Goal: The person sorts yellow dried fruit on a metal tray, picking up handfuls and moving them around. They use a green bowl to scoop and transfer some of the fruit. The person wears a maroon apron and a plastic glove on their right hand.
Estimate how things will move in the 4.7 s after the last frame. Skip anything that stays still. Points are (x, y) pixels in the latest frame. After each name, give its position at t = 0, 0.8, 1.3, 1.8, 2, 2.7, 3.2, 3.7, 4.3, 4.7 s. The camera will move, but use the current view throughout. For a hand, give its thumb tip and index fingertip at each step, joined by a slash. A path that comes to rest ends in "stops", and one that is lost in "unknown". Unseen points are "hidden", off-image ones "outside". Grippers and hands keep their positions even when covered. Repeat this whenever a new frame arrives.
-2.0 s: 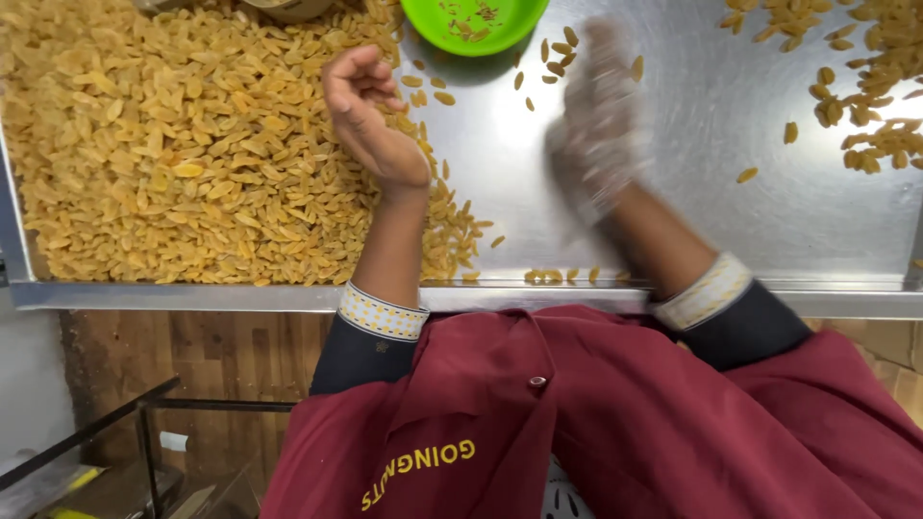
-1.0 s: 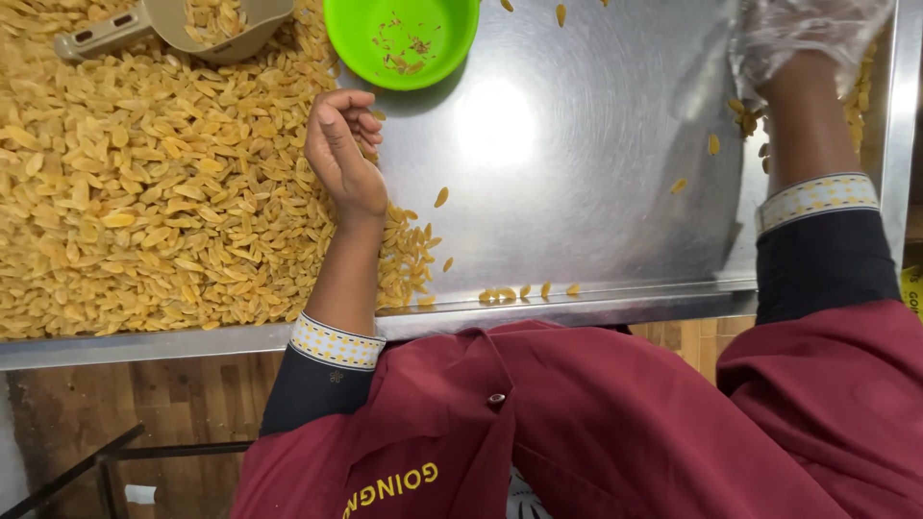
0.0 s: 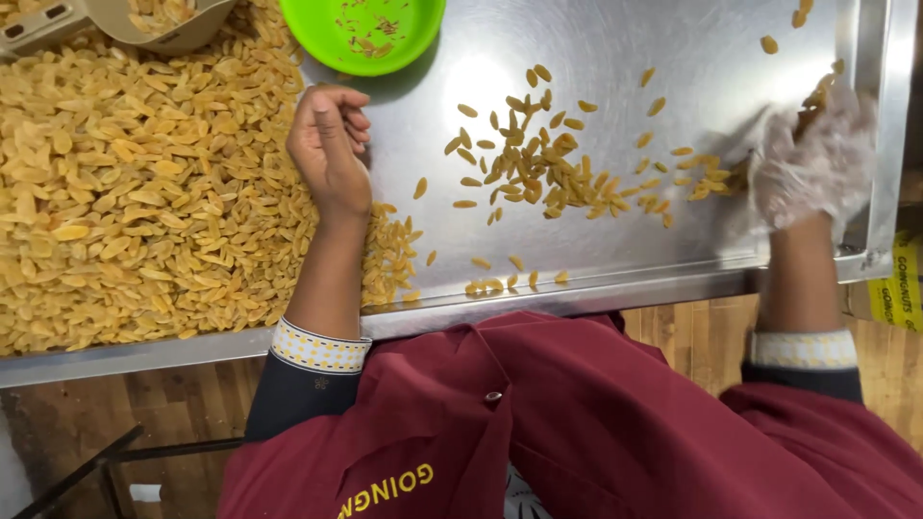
small bunch of golden raisins: (555, 170) (542, 172) (547, 166) (523, 170) (485, 198) (570, 166) (525, 163) (513, 139) (472, 191) (522, 176)
left hand: (319, 100)/(363, 107) (350, 98)/(384, 111) (373, 101)/(396, 111) (363, 99)/(387, 107) (371, 114)/(392, 120) (419, 137)/(397, 110) (513, 234)/(506, 147) (453, 136)/(463, 122) (401, 112)/(391, 108) (410, 109)/(391, 99)
right hand: (799, 88)/(869, 79) (582, 131)/(575, 125) (714, 31)/(707, 7) (506, 166)/(488, 93) (476, 262)/(460, 227) (646, 101)/(659, 69) (537, 222)/(540, 149) (595, 49)/(593, 43) (539, 226)/(467, 184) (628, 115)/(602, 56)

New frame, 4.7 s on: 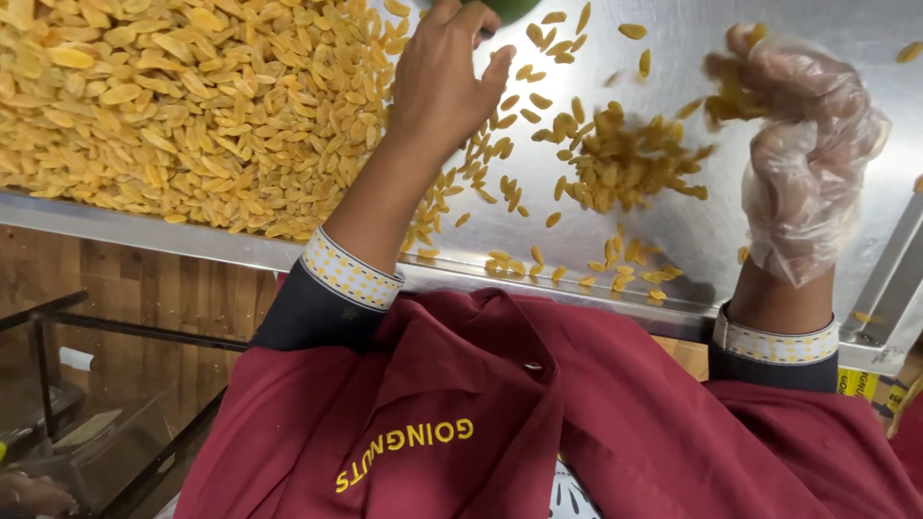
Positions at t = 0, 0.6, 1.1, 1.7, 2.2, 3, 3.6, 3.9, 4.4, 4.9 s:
small bunch of golden raisins: (627, 156) (578, 158) (598, 122) (584, 121) (614, 127) (589, 120) (593, 117) (538, 149) (626, 154) (568, 187)
left hand: (508, 51)/(493, 32) (540, 183)/(579, 112) (552, 130)/(616, 49) (557, 153)/(556, 122) (554, 177)/(555, 181) outside outside outside (547, 99)/(545, 50) (532, 228)/(580, 127)
right hand: (775, 126)/(764, 57) (597, 202)/(613, 158) (713, 116)/(730, 63) (589, 126)/(599, 98) (649, 91)/(664, 65) (645, 98)/(656, 61) (650, 83)/(662, 68) (536, 178)/(547, 148) (761, 92)/(735, 59) (602, 183)/(586, 164)

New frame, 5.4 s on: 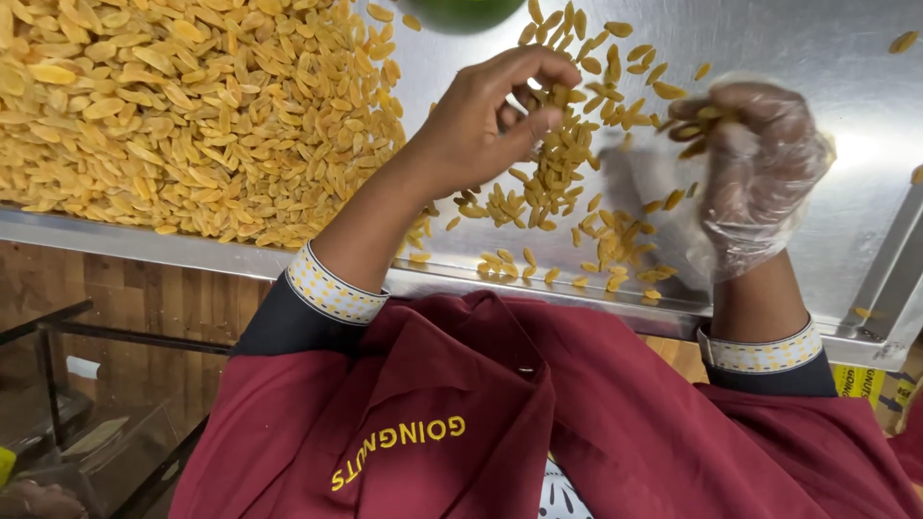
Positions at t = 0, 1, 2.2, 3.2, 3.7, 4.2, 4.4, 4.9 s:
small bunch of golden raisins: (565, 156) (603, 159) (576, 160) (585, 174) (589, 140) (583, 130) (583, 130) (580, 121)
left hand: (560, 115)/(572, 89) (532, 77)/(547, 62) (565, 173)/(569, 137) unknown
right hand: (733, 116)/(709, 98) (633, 152)/(618, 161) (568, 181)/(581, 157) (641, 266)/(636, 257) (642, 204)/(609, 202) (569, 242)/(520, 228) (501, 262)/(467, 253) (642, 78)/(648, 66)

